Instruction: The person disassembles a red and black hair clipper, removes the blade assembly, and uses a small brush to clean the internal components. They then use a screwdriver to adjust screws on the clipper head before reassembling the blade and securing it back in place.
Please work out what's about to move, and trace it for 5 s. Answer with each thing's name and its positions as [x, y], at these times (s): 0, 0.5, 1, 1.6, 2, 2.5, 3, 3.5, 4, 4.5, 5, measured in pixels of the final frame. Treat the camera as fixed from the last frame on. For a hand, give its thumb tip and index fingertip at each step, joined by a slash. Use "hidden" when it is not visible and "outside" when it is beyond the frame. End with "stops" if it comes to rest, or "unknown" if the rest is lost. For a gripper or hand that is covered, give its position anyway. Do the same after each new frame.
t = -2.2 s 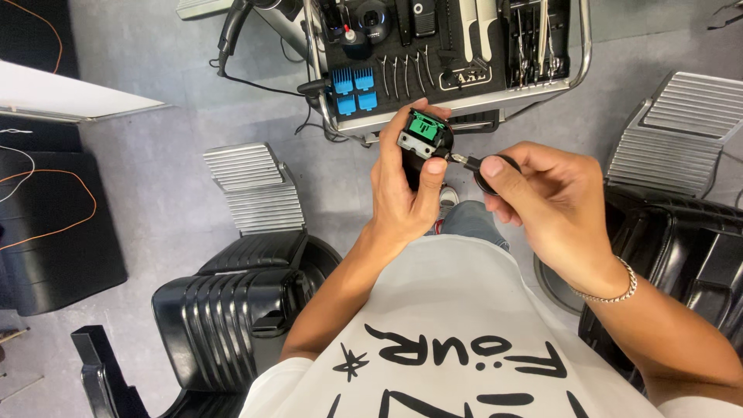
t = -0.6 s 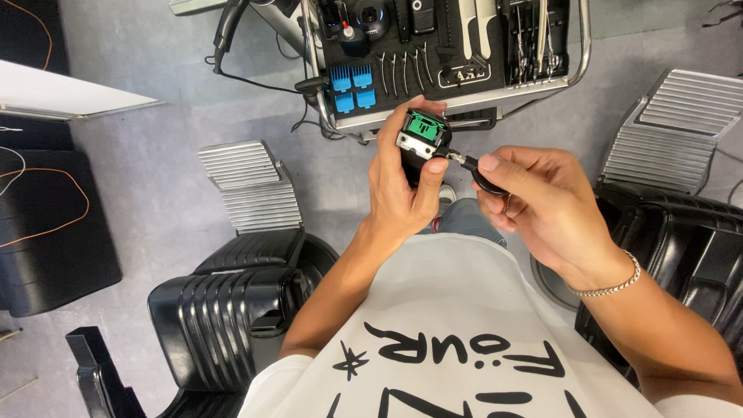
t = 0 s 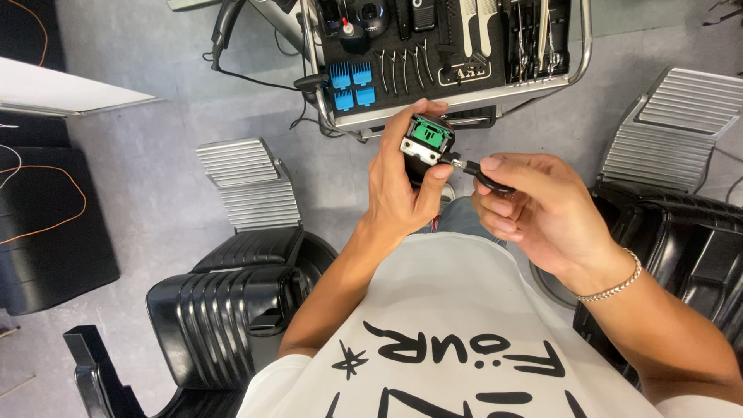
small black-handled screwdriver: [485, 175] [469, 168] [483, 164] [473, 163] [498, 161] [488, 158] [487, 155] [502, 148] [488, 158] [478, 154] [487, 154]
left hand: [452, 160]/[418, 101] [439, 150]/[426, 102] [437, 146]/[427, 102] [441, 146]/[418, 99] [437, 143]/[428, 98] [445, 147]/[427, 103] [442, 143]/[420, 101] [444, 140]/[427, 98] [449, 149]/[415, 96] [435, 138]/[426, 96] [445, 143]/[421, 99]
right hand: [492, 163]/[485, 193] [484, 181]/[493, 164] [485, 160]/[482, 174] [480, 177]/[481, 156] [490, 169]/[485, 144] [486, 156]/[480, 158] [488, 163]/[467, 146] [493, 150]/[490, 144] [481, 156]/[474, 156] [482, 159]/[474, 138] [480, 152]/[469, 147]

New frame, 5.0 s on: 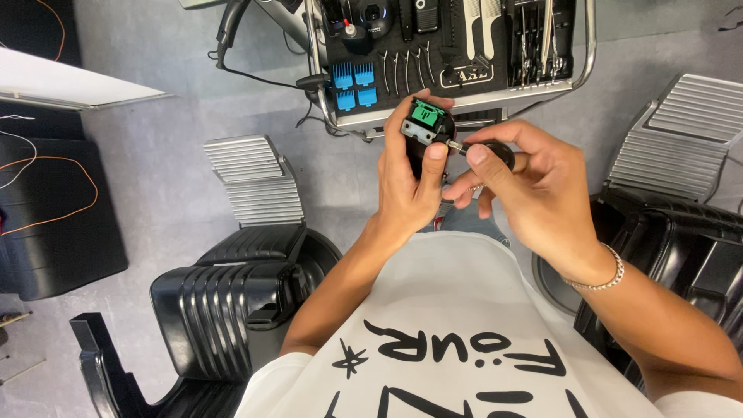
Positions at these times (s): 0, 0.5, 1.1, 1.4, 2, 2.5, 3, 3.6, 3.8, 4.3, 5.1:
red and black hair clipper: [426, 135] [436, 136] [436, 134] [438, 134] [445, 133] [445, 124] [445, 114] [434, 77] stops
small black-handled screwdriver: [484, 153] [493, 152] [512, 154] [510, 153] [512, 142] [512, 134] [509, 105] [496, 90] [493, 87] [500, 82] [506, 75]
left hand: [443, 142]/[420, 97] [444, 140]/[431, 100] [441, 135]/[432, 93] [439, 134]/[434, 93] [443, 133]/[446, 98] [445, 123]/[437, 90] [447, 111]/[441, 79] [442, 83]/[427, 48] [440, 82]/[424, 44] [447, 81]/[429, 44] [447, 76]/[428, 37]
right hand: [477, 151]/[467, 147] [499, 169]/[461, 147] [472, 148]/[481, 132] [458, 139]/[471, 131] [457, 141]/[469, 121] [463, 128]/[470, 114] [459, 114]/[469, 95] [456, 86]/[463, 75] [452, 80]/[458, 69] [457, 84]/[466, 74] [460, 82]/[467, 69]

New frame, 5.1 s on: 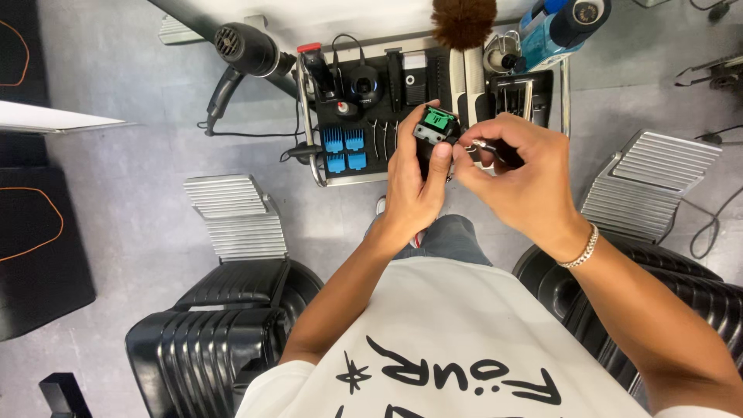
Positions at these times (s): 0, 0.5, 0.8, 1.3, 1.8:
small black-handled screwdriver: [500, 150] [488, 149] [491, 141] [476, 143] [485, 139]
left hand: [445, 142]/[427, 102] [440, 135]/[435, 100] [435, 132]/[434, 98] [434, 129]/[429, 98] [433, 124]/[434, 96]
right hand: [458, 151]/[465, 140] [453, 146]/[460, 131] [448, 139]/[459, 126] [448, 137]/[454, 124] [446, 132]/[455, 117]

